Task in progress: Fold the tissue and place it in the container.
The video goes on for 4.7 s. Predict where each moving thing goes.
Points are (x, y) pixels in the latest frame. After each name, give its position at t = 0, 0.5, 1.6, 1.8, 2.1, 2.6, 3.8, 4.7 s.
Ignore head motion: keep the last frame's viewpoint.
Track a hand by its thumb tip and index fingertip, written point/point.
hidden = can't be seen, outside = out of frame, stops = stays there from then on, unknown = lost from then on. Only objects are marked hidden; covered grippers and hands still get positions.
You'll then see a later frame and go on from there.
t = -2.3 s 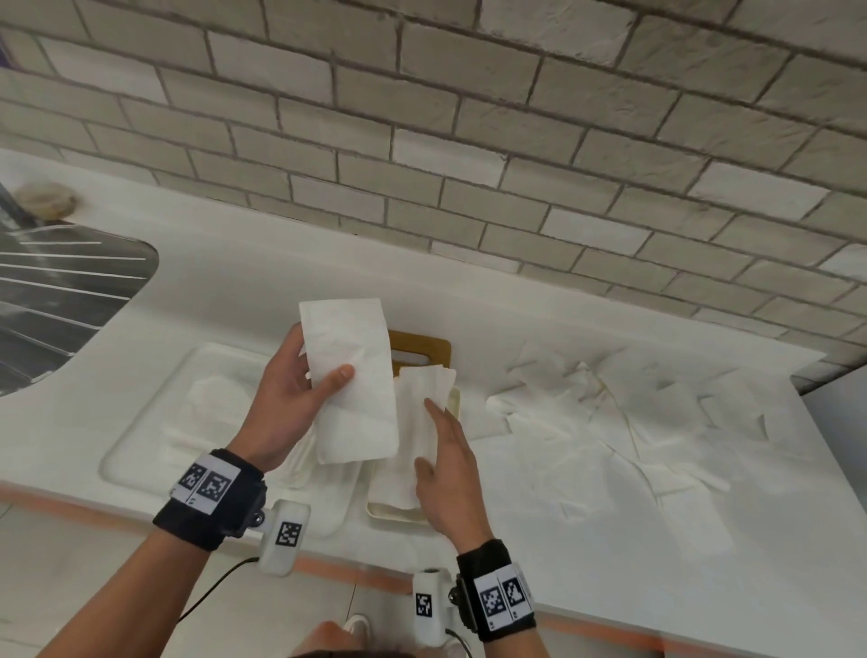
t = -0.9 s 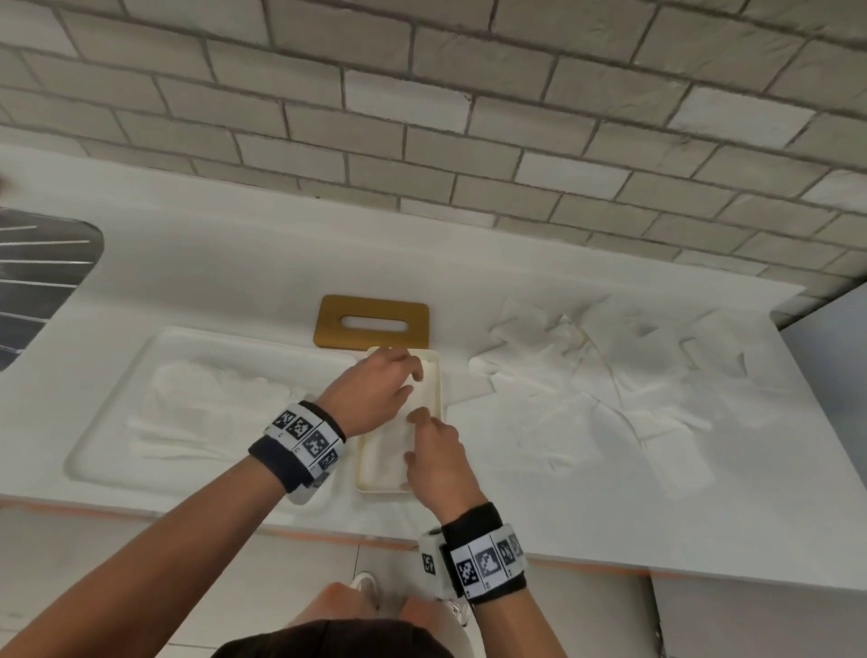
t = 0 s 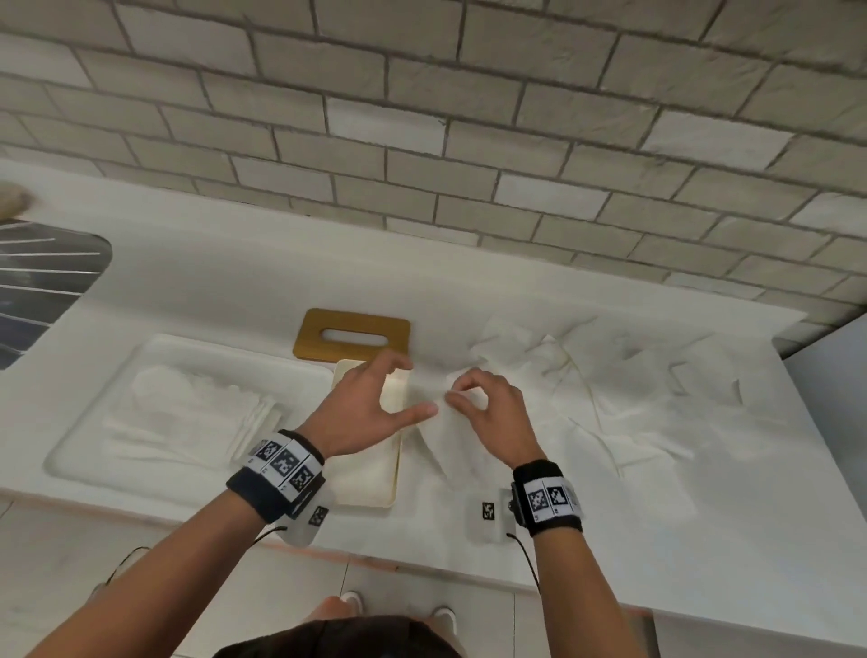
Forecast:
white folded tissue: (444, 431) (457, 341) (330, 402) (324, 413) (335, 413) (353, 431) (365, 431) (365, 431)
white folded tissue: hidden hidden hidden hidden hidden hidden (587, 409) (544, 366)
left hand: (435, 407)/(412, 368) (432, 311)/(431, 312) (321, 370)/(327, 365) (323, 368)/(325, 371) (331, 363)/(336, 354) (343, 384)/(341, 360) (564, 427)/(557, 400) (521, 321)/(508, 346)
right hand: (447, 397)/(455, 397) (488, 345)/(482, 334) (345, 384)/(343, 375) (352, 393)/(336, 394) (383, 391)/(381, 380) (385, 455)/(385, 428) (625, 384)/(620, 373) (583, 346)/(595, 350)

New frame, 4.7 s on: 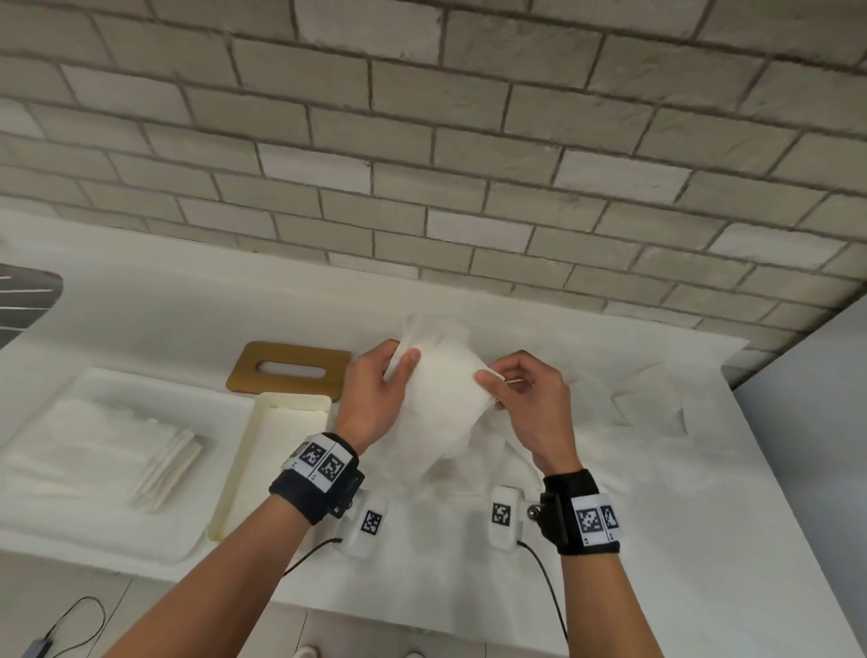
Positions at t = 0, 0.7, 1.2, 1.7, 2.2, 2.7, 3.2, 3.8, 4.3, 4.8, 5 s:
white folded tissue: hidden (195, 372) (248, 462) (197, 530) hidden hidden hidden hidden hidden hidden hidden
white folded tissue: (436, 393) (114, 359) (118, 400) (210, 424) (258, 462) (225, 526) hidden hidden hidden hidden hidden
white folded tissue: hidden hidden hidden (100, 404) (113, 416) (204, 429) (264, 459) (276, 487) (276, 487) hidden hidden
white folded tissue: hidden hidden (429, 461) (429, 461) (429, 461) (429, 461) (429, 461) (435, 451) (351, 375) (252, 429) (257, 459)
left hand: (416, 349)/(407, 374) (69, 335)/(72, 363) (85, 384)/(100, 393) (145, 367)/(134, 412) (131, 374)/(146, 400) (217, 379)/(220, 363) (276, 530)/(307, 437) (342, 438)/(342, 412) (331, 348)/(343, 337) (253, 363)/(266, 385) (252, 402)/(257, 374)
right hand: (481, 373)/(493, 376) (259, 392)/(252, 387) (251, 522)/(259, 520) (249, 422)/(257, 451) (269, 460)/(298, 425) (264, 460)/(265, 447) (285, 473)/(296, 453) (445, 458)/(458, 448) (384, 361)/(382, 361) (279, 461)/(281, 431) (283, 489)/(286, 457)

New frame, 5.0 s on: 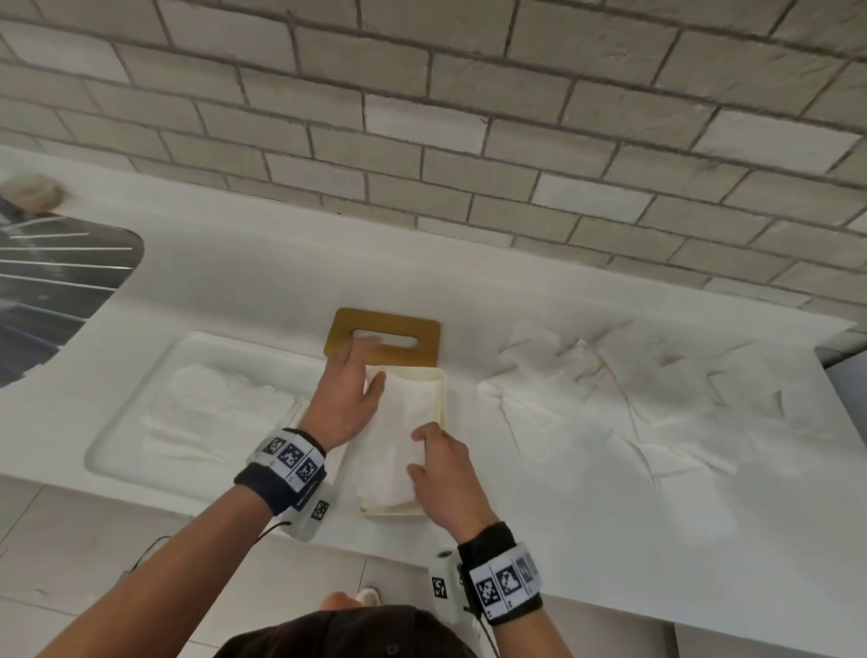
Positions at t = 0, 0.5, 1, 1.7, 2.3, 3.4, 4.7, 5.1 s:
white folded tissue: (398, 434) (412, 445) (418, 437) (418, 437) (418, 437) hidden hidden hidden
white folded tissue: hidden hidden hidden hidden hidden (540, 401) (396, 423) (399, 443)
white folded tissue: hidden hidden hidden hidden (676, 429) (481, 435) (296, 368) (309, 385)
left hand: (381, 376)/(381, 347) (379, 503)/(419, 405) (372, 471)/(384, 409) (547, 457)/(551, 415) (632, 417)/(629, 426) (463, 396)/(482, 404) (317, 358)/(321, 347) (337, 386)/(340, 351)
right hand: (417, 462)/(413, 430) (441, 434)/(441, 415) (558, 454)/(556, 446) (578, 454)/(587, 456) (698, 512)/(676, 470) (567, 405)/(552, 377) (405, 442)/(413, 413) (394, 467)/(426, 424)

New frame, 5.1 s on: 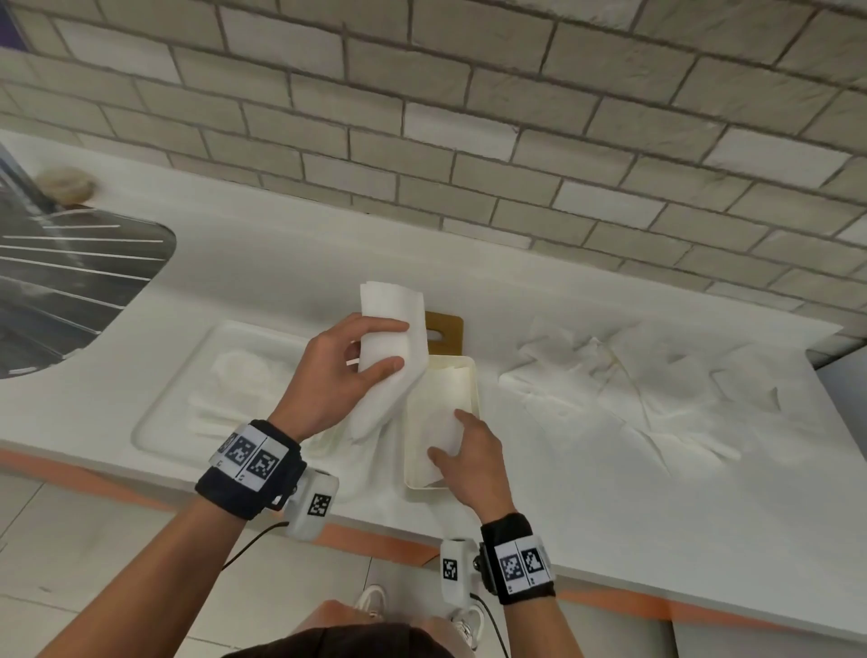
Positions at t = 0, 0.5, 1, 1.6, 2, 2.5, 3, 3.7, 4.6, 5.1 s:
white folded tissue: (439, 423) (450, 456) hidden hidden hidden hidden hidden hidden hidden hidden
white folded tissue: (389, 353) (446, 358) (440, 422) (466, 420) (466, 420) (466, 420) hidden hidden hidden hidden
white folded tissue: hidden hidden hidden hidden (563, 397) (614, 387) (558, 388) (381, 381) (384, 383) (439, 370)
white folded tissue: hidden hidden hidden hidden hidden hidden (552, 353) (497, 307) (440, 411) (447, 455)
left hand: (399, 361)/(403, 329) (451, 366)/(454, 330) (423, 388)/(430, 367) (461, 432)/(463, 384) (565, 433)/(560, 414) (588, 373)/(572, 365) (520, 371)/(507, 370) (353, 357)/(346, 350) (377, 365)/(377, 359) (434, 358)/(431, 344)
right hand: (434, 445)/(461, 407) (483, 387)/(506, 358) (462, 442)/(458, 423) (555, 436)/(549, 411) (577, 410)/(580, 410) (608, 371)/(610, 362) (558, 354)/(558, 350) (499, 324)/(505, 316) (454, 462)/(433, 441) (483, 393)/(497, 379)

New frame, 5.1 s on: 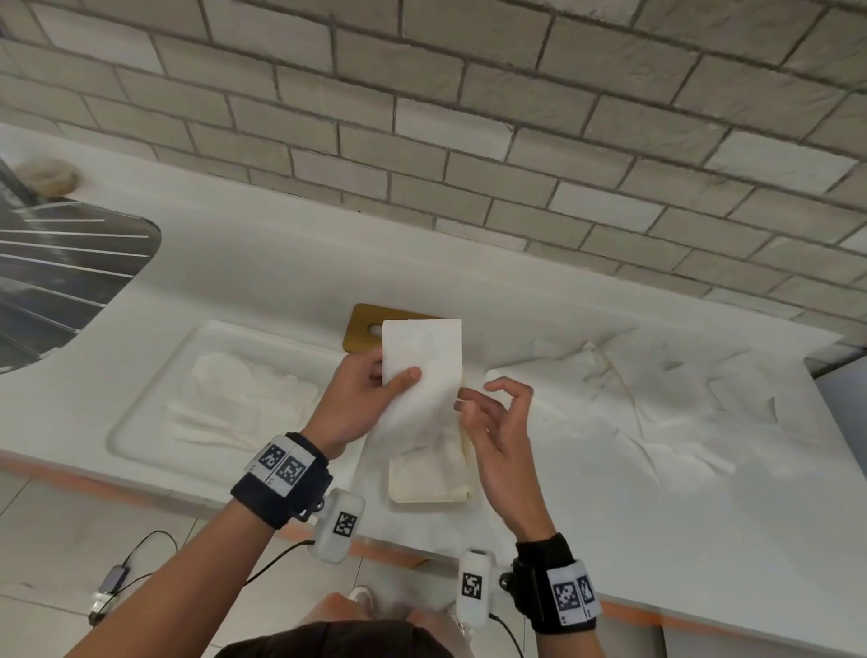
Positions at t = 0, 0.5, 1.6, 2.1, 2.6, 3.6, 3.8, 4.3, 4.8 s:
white folded tissue: (420, 384) (425, 430) (453, 393) (453, 393) hidden hidden hidden hidden hidden
white folded tissue: hidden hidden (571, 350) (561, 356) (467, 427) (548, 439) stops
white folded tissue: hidden hidden hidden hidden hidden (600, 376) (630, 392) (637, 422) (589, 425)
left hand: (418, 368)/(416, 352) (405, 398)/(407, 359) (523, 415)/(505, 407) (456, 345)/(441, 320) (417, 406)/(425, 385) (585, 432)/(549, 382) (615, 400)/(576, 351) (609, 387)/(600, 403) (548, 385)/(532, 407)
right hand: (468, 406)/(484, 391) (451, 436)/(449, 422) (554, 353)/(552, 348) (495, 398)/(491, 375) (450, 467)/(433, 471) (583, 375)/(579, 360) (603, 387)/(608, 378) (601, 424)/(595, 409) (555, 436)/(551, 421)

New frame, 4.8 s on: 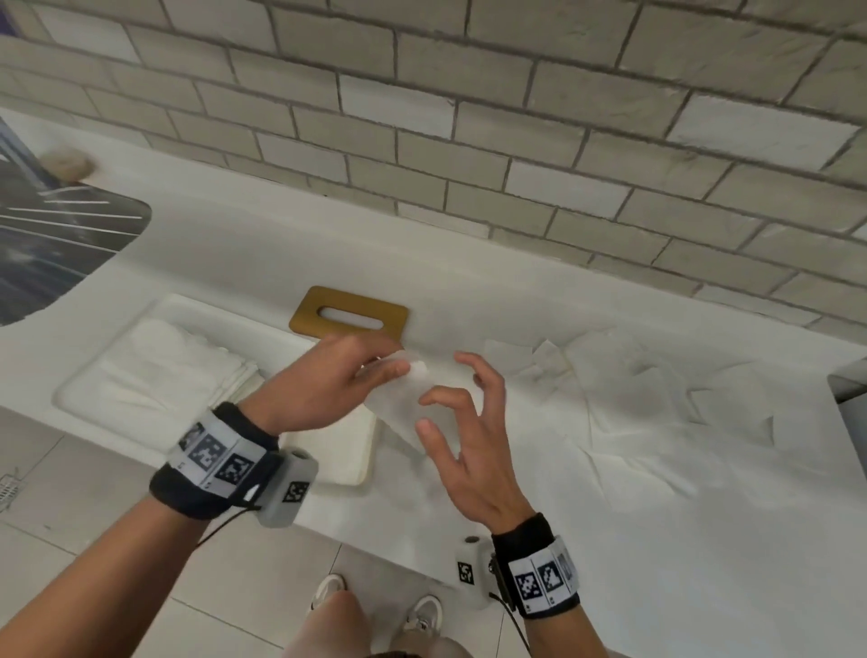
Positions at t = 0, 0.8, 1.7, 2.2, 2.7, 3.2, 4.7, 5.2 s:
white folded tissue: (401, 400) (338, 421) (335, 371) (335, 371) (335, 371) hidden hidden hidden
white folded tissue: hidden hidden hidden hidden (341, 379) (315, 406) (308, 455) hidden
white creased tissue: hidden hidden (486, 389) (465, 314) (320, 321) (210, 360) (190, 373) (196, 386)
white folded tissue: hidden hidden hidden hidden hidden hidden (337, 373) (317, 404)
left hand: (408, 363)/(390, 385) (354, 431)/(365, 378) (421, 409)/(419, 383) (453, 329)/(439, 293) (286, 302)/(305, 298) (184, 325)/(208, 332) (174, 332)/(188, 353) (187, 343)/(187, 367)
right hand: (421, 420)/(422, 404) (346, 437)/(352, 415) (499, 386)/(490, 371) (484, 304)/(493, 273) (357, 345)/(360, 331) (345, 427)/(349, 388) (357, 364)/(357, 342) (314, 402)/(356, 344)

